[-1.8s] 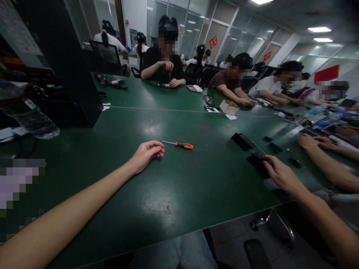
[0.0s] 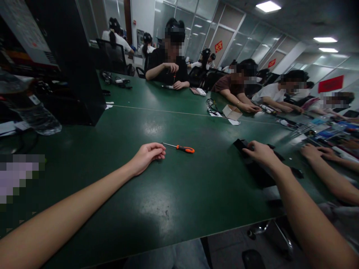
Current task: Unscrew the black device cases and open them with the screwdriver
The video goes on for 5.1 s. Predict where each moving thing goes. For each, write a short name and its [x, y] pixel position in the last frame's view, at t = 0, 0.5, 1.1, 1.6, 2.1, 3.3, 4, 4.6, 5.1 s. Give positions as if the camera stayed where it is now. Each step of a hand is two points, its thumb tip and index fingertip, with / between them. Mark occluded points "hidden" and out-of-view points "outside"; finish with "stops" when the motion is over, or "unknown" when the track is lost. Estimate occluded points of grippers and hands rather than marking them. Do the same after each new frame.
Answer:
orange and black screwdriver: [183, 149] [183, 149] [183, 140] [198, 143] [192, 142] [187, 136] [185, 134] [181, 139] [179, 141]
black device case with circuit board: [242, 147] [190, 171] [172, 169] [175, 178] [174, 169] [170, 160] [171, 160] [171, 160] [177, 160]
flat black case lid: [244, 144] [191, 167] [172, 165] [174, 175] [173, 166] [169, 156] [170, 157] [170, 156] [177, 158]
left hand: [165, 151]/[165, 150] [175, 174]/[178, 154] [173, 173]/[178, 162] [174, 183]/[180, 169] [175, 174]/[179, 161] [170, 163]/[170, 150] [171, 163]/[171, 152] [171, 163]/[171, 152] [169, 157]/[174, 158]
right hand: [242, 149]/[247, 149] [205, 174]/[202, 173] [185, 141]/[183, 141] [193, 136]/[197, 140] [187, 136]/[194, 140] [187, 137]/[177, 131] [184, 136]/[172, 125] [177, 140]/[170, 134] [172, 142]/[164, 137]

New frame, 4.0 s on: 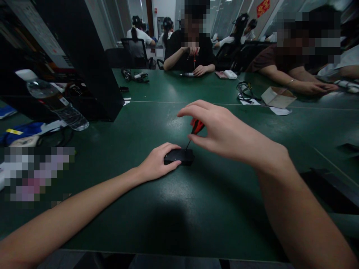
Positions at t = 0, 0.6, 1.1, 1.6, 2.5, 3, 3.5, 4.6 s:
orange and black screwdriver: [194, 131] [187, 136] [183, 139] [183, 136] [219, 142] [236, 145] [225, 150] [225, 150]
black device case with circuit board: [179, 159] [179, 159] [185, 160] [184, 159] [171, 164] [181, 160] stops
flat black case lid: [179, 155] [179, 154] [186, 158] [184, 155] [181, 156] [180, 156] stops
left hand: [180, 162]/[182, 150] [181, 162]/[181, 150] [177, 156]/[184, 157] [178, 156]/[181, 158] [182, 166]/[182, 157] [184, 164]/[182, 153] stops
right hand: [193, 133]/[177, 119] [181, 139]/[172, 131] [173, 141]/[165, 135] [177, 139]/[167, 125] [171, 147]/[173, 152] [242, 133]/[248, 139] [229, 139]/[235, 143] [218, 151]/[231, 150]

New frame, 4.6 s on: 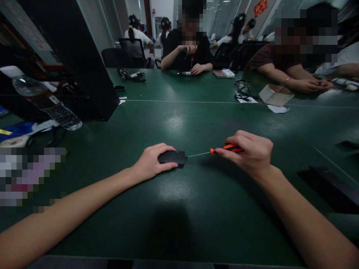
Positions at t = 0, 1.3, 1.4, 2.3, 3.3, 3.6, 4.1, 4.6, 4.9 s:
orange and black screwdriver: [220, 149] [215, 148] [214, 148] [201, 157] [190, 154] [191, 154] [190, 154] [195, 149] [195, 149]
black device case with circuit board: [173, 160] [172, 161] [171, 161] [171, 163] [172, 165] [172, 164] [171, 165] [164, 164] [164, 164]
flat black case lid: [173, 156] [172, 156] [172, 156] [173, 158] [174, 160] [175, 159] [174, 160] [150, 134] [153, 136]
left hand: [177, 165]/[176, 152] [177, 164]/[175, 152] [177, 164]/[174, 153] [178, 166]/[176, 153] [178, 169]/[178, 155] [178, 169]/[176, 154] [179, 169]/[177, 156] [145, 125]/[158, 133] [148, 128]/[162, 133]
right hand: [213, 150]/[226, 149] [206, 156]/[220, 155] [204, 155]/[218, 154] [194, 163]/[201, 160] [191, 158]/[188, 153] [192, 154]/[188, 151] [191, 157]/[187, 153] [193, 153]/[192, 149] [194, 153]/[191, 149]

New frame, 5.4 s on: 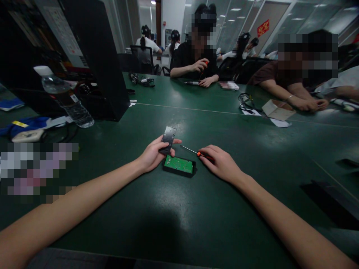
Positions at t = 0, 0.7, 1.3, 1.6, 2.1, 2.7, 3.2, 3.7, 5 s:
black device case with circuit board: [179, 166] [179, 166] [179, 166] [179, 166] [179, 166] [179, 166] [179, 166] [179, 166] [284, 148]
flat black case lid: [168, 140] [166, 142] [167, 142] [167, 141] [168, 142] [173, 138] [170, 142] [170, 142] [173, 145]
right hand: [201, 158]/[198, 154] [201, 158]/[197, 154] [201, 158]/[197, 154] [201, 158]/[198, 154] [201, 158]/[198, 154] [201, 157]/[198, 154] [201, 158]/[198, 154] [201, 158]/[198, 153] [276, 145]/[282, 142]

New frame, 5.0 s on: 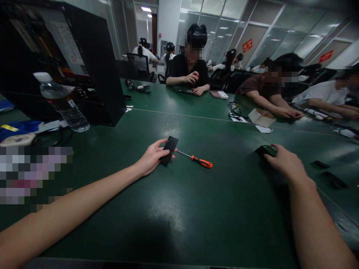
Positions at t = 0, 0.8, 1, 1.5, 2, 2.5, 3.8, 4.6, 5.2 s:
black device case with circuit board: [267, 152] [266, 159] stops
flat black case lid: [169, 149] [180, 164] [238, 129] [273, 151] [270, 153] [270, 152] [264, 152] [273, 157] [273, 157]
black device case with circuit board: [293, 195] [293, 195] [293, 195] [293, 195] [293, 195] [293, 195] [293, 195] [226, 193] [191, 192]
flat black case lid: [304, 193] [304, 193] hidden hidden hidden hidden hidden hidden [197, 184]
left hand: [171, 150]/[170, 140] [180, 169]/[184, 152] [177, 163]/[181, 145] [177, 163]/[182, 159] [177, 163]/[182, 162] [178, 164]/[181, 166] [177, 166]/[181, 167] [178, 164]/[181, 165] [179, 170]/[185, 162]
right hand: [261, 149]/[266, 147] [192, 173]/[181, 167] [244, 139]/[242, 130] [276, 155]/[277, 154] [278, 158]/[277, 156] [274, 153]/[273, 149] [258, 152]/[270, 144] unknown

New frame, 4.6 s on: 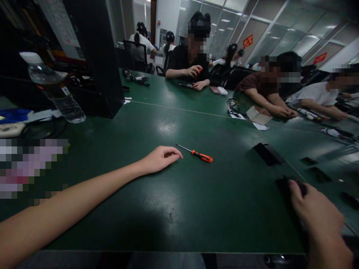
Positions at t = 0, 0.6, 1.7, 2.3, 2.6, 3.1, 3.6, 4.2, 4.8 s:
orange and black screwdriver: [198, 155] [198, 155] [170, 187] [194, 166] [200, 155] [209, 142] [202, 139] stops
black device case with circuit board: [235, 187] [196, 184] [157, 185] [179, 165] [180, 167] stops
flat black case lid: hidden [196, 178] [157, 181] [178, 161] [180, 163] stops
left hand: [179, 157]/[182, 159] [181, 164]/[186, 156] [178, 150]/[182, 154] [177, 164]/[186, 156] [180, 164]/[187, 155] [184, 170]/[187, 159] [185, 170]/[188, 159] [185, 170]/[188, 159] [182, 173]/[186, 159]

